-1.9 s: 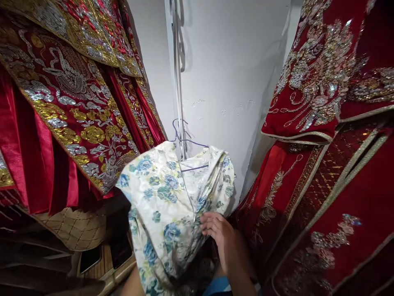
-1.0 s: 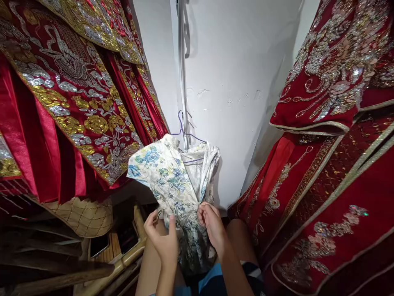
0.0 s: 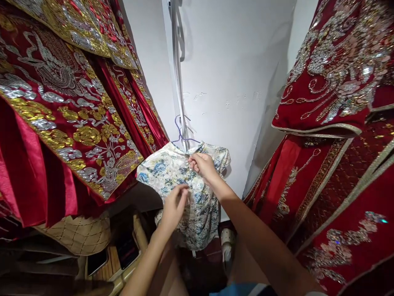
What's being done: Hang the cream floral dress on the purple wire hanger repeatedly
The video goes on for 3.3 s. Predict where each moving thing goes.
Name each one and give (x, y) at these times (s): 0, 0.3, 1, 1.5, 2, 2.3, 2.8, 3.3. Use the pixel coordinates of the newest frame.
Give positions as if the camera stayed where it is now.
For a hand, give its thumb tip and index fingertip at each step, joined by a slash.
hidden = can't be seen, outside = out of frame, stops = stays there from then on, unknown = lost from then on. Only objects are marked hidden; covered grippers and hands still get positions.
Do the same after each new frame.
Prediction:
cream floral dress: (192, 191) (191, 187) (186, 187) (189, 187) (195, 187) (196, 200) (200, 212) (186, 202)
left hand: (187, 191)/(189, 187) (188, 156)/(190, 157) (185, 153)/(187, 159) (179, 147)/(178, 149) (150, 188)/(151, 194) (170, 186)/(172, 189) (194, 189)/(198, 183) (156, 203)/(148, 206)
right hand: (191, 158)/(190, 162) (196, 160)/(195, 166) (195, 158)/(193, 164) (194, 165)/(195, 171) (203, 197)/(203, 204) (202, 210)/(203, 215) (194, 198)/(191, 192) (197, 166)/(198, 168)

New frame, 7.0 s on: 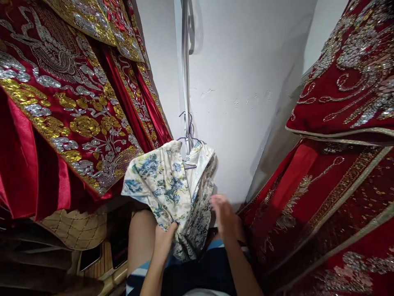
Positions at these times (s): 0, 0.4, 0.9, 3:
cream floral dress: (180, 193) (176, 192) (185, 187) (205, 221)
right hand: (218, 198)/(215, 198) (193, 208)/(194, 221) (198, 195)/(194, 202) unknown

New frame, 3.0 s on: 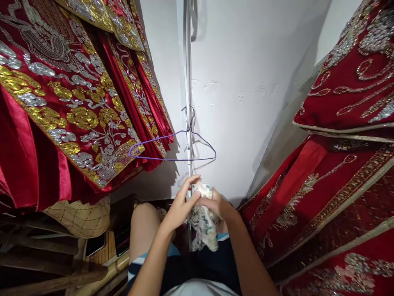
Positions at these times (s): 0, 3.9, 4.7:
cream floral dress: (204, 215) (175, 191) (178, 178)
left hand: (201, 192)/(204, 186) (182, 220)/(181, 205) (193, 204)/(194, 205)

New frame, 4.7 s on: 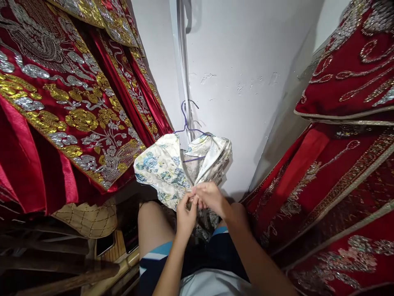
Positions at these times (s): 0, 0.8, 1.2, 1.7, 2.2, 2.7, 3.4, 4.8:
cream floral dress: (182, 174) (190, 184) (190, 179) (206, 198) (198, 198) (190, 191) (187, 191) (198, 171)
purple wire hanger: (187, 136) (187, 136) (187, 136) (187, 136) (187, 136) (187, 136) (191, 143) (180, 121)
left hand: (198, 199)/(198, 200) (183, 140)/(184, 142) (145, 176)/(142, 179) (198, 183)/(201, 184) (182, 207)/(175, 216) (153, 178)/(156, 174) (155, 161)/(153, 162) (163, 139)/(157, 148)
right hand: (191, 186)/(192, 193) (191, 150)/(190, 158) (190, 184)/(191, 191) (213, 172)/(195, 189) (205, 167)/(200, 160) (211, 160)/(210, 165) (206, 163)/(207, 169) (242, 119)/(231, 122)

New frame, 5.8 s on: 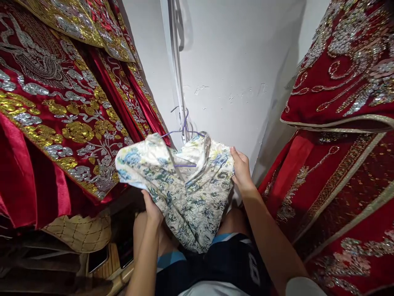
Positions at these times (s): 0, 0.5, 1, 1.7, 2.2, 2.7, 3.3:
cream floral dress: (185, 187) (183, 192) (177, 191) (189, 187) (188, 190) (194, 191) (200, 219)
left hand: (143, 190)/(156, 177) (183, 213)/(175, 205) (178, 215)/(168, 207) (194, 205)/(194, 211) (185, 146)/(187, 148) (153, 185)/(155, 189) (199, 206)/(198, 180)
right hand: (231, 148)/(227, 153) (215, 193)/(213, 197) (193, 195)/(196, 206) (195, 146)/(190, 152) (194, 158)/(193, 165) (195, 196)/(197, 206) (193, 201)/(197, 201)

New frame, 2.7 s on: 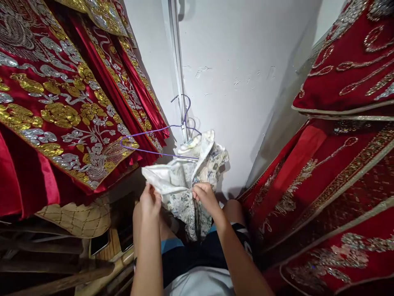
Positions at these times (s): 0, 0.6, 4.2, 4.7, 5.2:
cream floral dress: (192, 183) (198, 211) (170, 188) (177, 188) (173, 188)
purple wire hanger: (172, 140) (172, 140) hidden hidden (180, 132)
left hand: (151, 175)/(152, 179) (197, 198)/(197, 172) unknown
right hand: (193, 188)/(196, 198) (191, 193)/(195, 193) (211, 196)/(193, 203) (206, 190)/(197, 202) (192, 200)/(198, 207)

